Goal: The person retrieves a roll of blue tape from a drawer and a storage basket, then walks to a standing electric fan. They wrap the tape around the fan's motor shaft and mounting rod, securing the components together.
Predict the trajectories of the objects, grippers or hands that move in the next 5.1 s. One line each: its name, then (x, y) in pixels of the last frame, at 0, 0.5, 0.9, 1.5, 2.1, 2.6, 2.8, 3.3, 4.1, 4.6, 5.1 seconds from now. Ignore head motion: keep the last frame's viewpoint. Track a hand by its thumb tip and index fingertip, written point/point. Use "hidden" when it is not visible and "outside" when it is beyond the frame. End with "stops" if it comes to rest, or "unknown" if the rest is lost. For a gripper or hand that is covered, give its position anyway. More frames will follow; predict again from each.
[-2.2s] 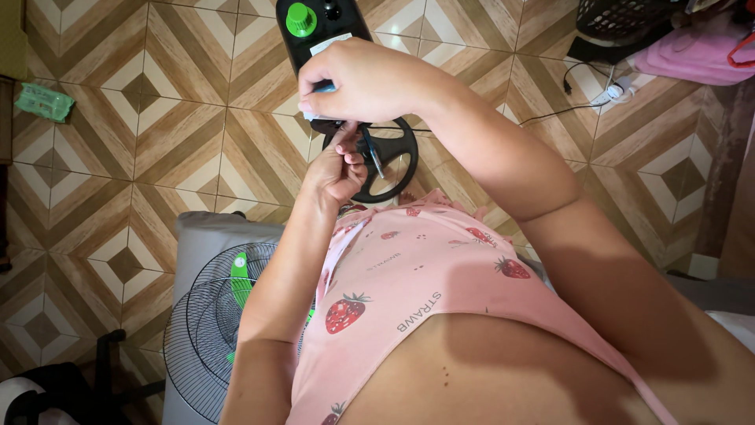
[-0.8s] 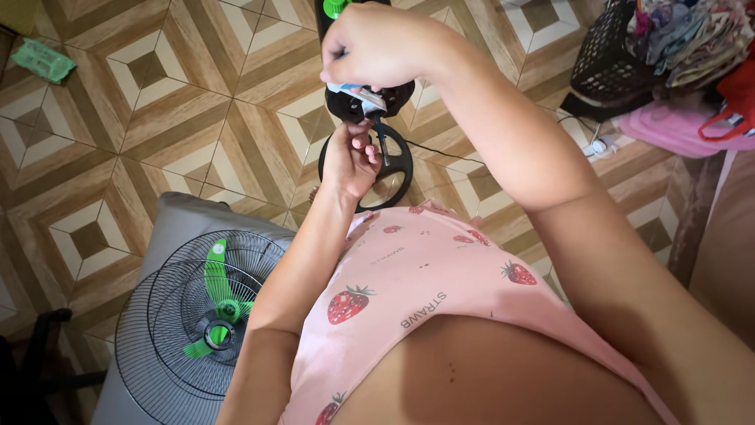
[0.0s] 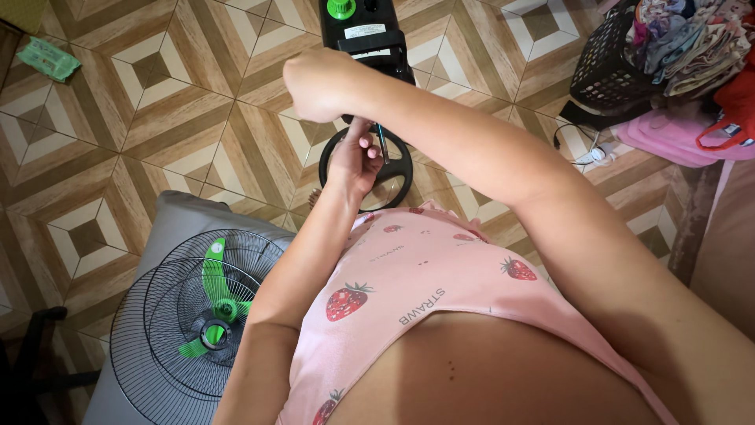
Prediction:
blue spool of white tape: hidden hidden hidden hidden (337, 151) (343, 142) (356, 132) (397, 100) (513, 10) stops
left hand: (362, 114)/(368, 127) (368, 107)/(364, 110) (347, 112)/(353, 117) (353, 120)/(371, 120) (356, 120)/(367, 133) (359, 117)/(372, 126) (361, 119)/(376, 124) (363, 122)/(372, 130) (331, 128)/(359, 134) (331, 138)/(356, 135) (336, 140)/(356, 141)
right hand: (317, 101)/(323, 102) (293, 126)/(300, 126) (324, 137)/(332, 146) (317, 164)/(317, 155) (321, 176)/(321, 160) (332, 160)/(336, 136) (344, 149)/(353, 123) (337, 133)/(350, 111) (347, 159)/(336, 160) (363, 167)/(355, 170) (357, 155)/(353, 160)

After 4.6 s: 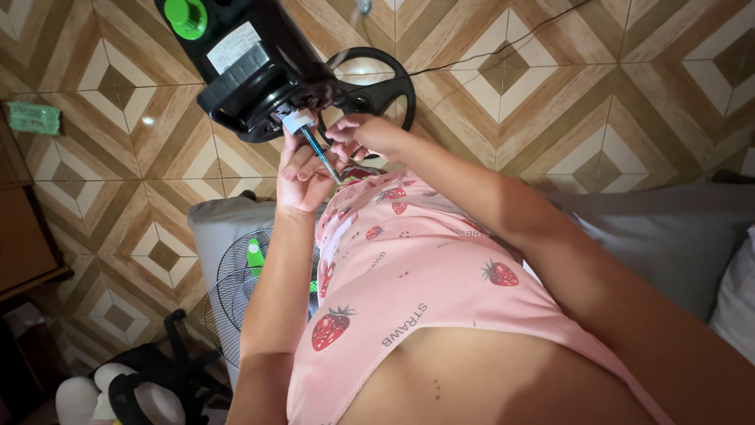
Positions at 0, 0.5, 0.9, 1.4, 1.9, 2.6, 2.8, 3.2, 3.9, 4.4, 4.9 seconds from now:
left hand: (284, 127)/(305, 115) (288, 129)/(306, 126) (277, 133)/(296, 121) (272, 135)/(293, 119) (272, 136)/(293, 118) (277, 130)/(313, 120) (273, 132)/(307, 138) (267, 130)/(287, 157) (272, 125)/(309, 145) (275, 122)/(291, 124) (274, 105)/(287, 104)
right hand: (334, 132)/(329, 136) (321, 125)/(319, 134) (310, 126)/(301, 134) (295, 137)/(292, 142) (302, 122)/(290, 130) (343, 118)/(333, 110) (346, 103)/(337, 101) (349, 111)/(340, 109) (363, 85)/(355, 91) (359, 66)/(349, 74) (324, 76)/(312, 71)

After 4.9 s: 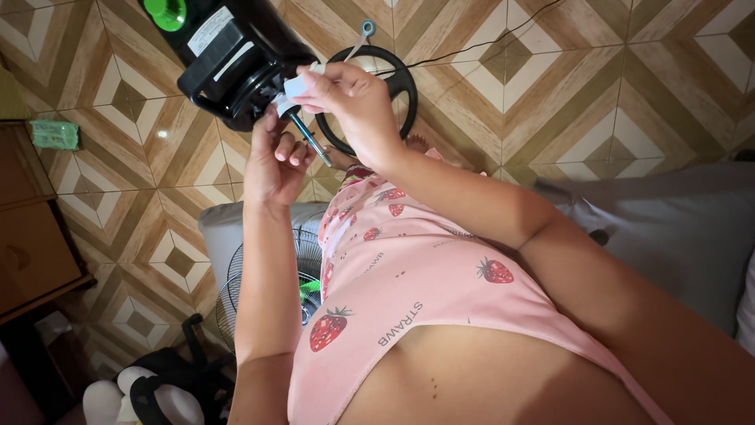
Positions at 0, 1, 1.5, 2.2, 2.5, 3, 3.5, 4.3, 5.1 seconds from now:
left hand: (268, 113)/(282, 111) (268, 98)/(302, 92) (280, 93)/(307, 88) (286, 100)/(297, 110) (287, 98)/(297, 107) (288, 95)/(297, 109) (293, 89)/(303, 101) (298, 81)/(310, 87) (313, 78)/(312, 75)
right hand: (313, 82)/(303, 78) (293, 138)/(290, 118) (307, 148)/(282, 122) (328, 151)/(304, 124) (359, 160)/(349, 136) (352, 147)/(363, 140) (358, 93)/(351, 101) (306, 81)/(303, 73) (321, 77)/(324, 67)

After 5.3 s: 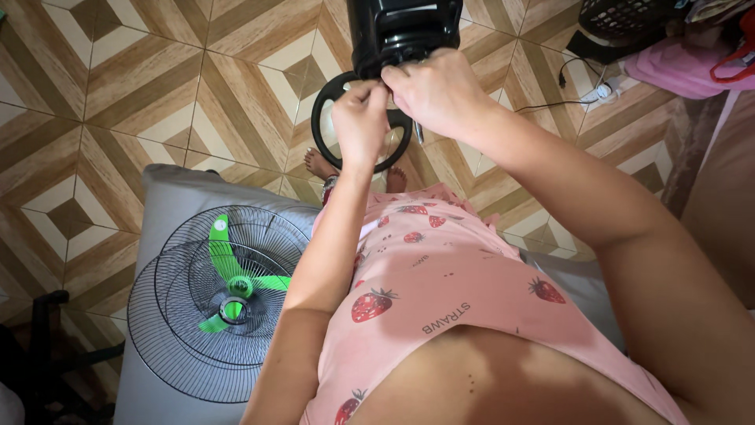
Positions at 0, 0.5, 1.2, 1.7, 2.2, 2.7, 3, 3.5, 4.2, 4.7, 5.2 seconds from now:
left hand: (381, 85)/(387, 88) (354, 96)/(364, 100) (395, 88)/(388, 88) (375, 82)/(378, 92) (323, 105)/(277, 66) (360, 105)/(365, 93) (370, 121)/(372, 114) (391, 122)/(387, 103) (341, 104)/(358, 100) (355, 103)/(382, 104) (366, 96)/(385, 95)
right hand: (397, 91)/(399, 81) (401, 77)/(409, 77) (400, 80)/(404, 73) (405, 85)/(402, 73) (395, 79)/(395, 74) (384, 77)/(382, 62) (382, 74)/(393, 78) (386, 87)/(400, 86) (396, 97)/(410, 100) (414, 87)/(410, 91) (408, 110)/(407, 96)

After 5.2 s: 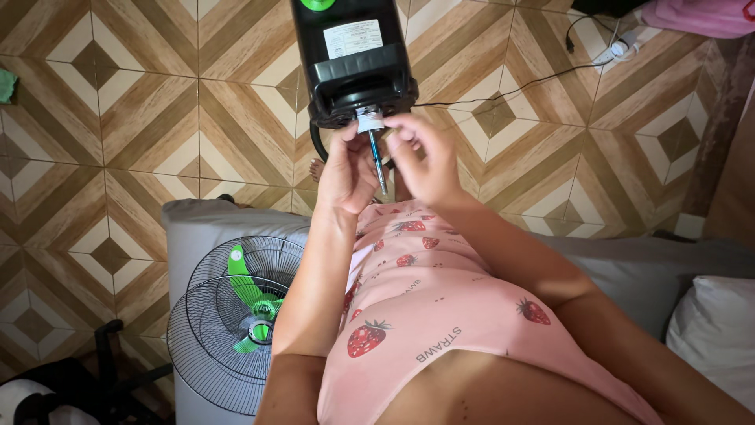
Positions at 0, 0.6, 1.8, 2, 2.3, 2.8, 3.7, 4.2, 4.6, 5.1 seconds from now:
blue spool of white tape: hidden hidden (383, 68) (383, 68) (383, 68) (385, 63) outside outside (695, 416) outside
left hand: (350, 125)/(370, 118) (348, 137)/(373, 137) (376, 181)/(396, 177) (440, 157)/(457, 152) (458, 103)/(465, 104) (391, 80)/(375, 67) outside outside (684, 413)/(531, 347) outside
right hand: (391, 137)/(389, 123) (365, 159)/(369, 122) (467, 57)/(457, 60) (469, 40)/(461, 50) (467, 66)/(464, 64) (433, 73)/(426, 69) outside outside outside/(678, 297) outside

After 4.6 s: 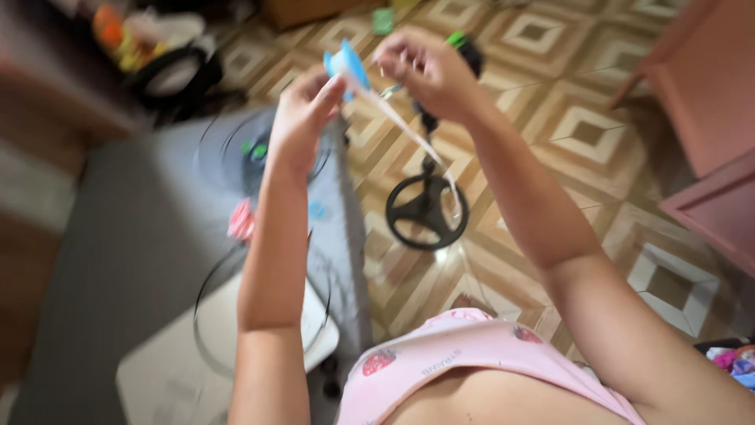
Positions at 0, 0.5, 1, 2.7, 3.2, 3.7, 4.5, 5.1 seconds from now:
blue spool of white tape: (347, 68) (244, 118) (185, 98) (70, 159) (123, 182) (151, 195) (210, 208) (282, 249)
left hand: (343, 81)/(348, 70) (266, 135)/(217, 97) (203, 117)/(163, 90) (53, 168)/(59, 148) (158, 190)/(112, 157) (202, 211)/(128, 173) (234, 217)/(194, 187) (303, 260)/(266, 234)
right hand: (381, 60)/(378, 59) (262, 112)/(284, 98) (189, 85)/(207, 84) (54, 170)/(83, 152) (145, 199)/(135, 180) (159, 192)/(168, 184) (225, 232)/(215, 211) (293, 256)/(289, 244)

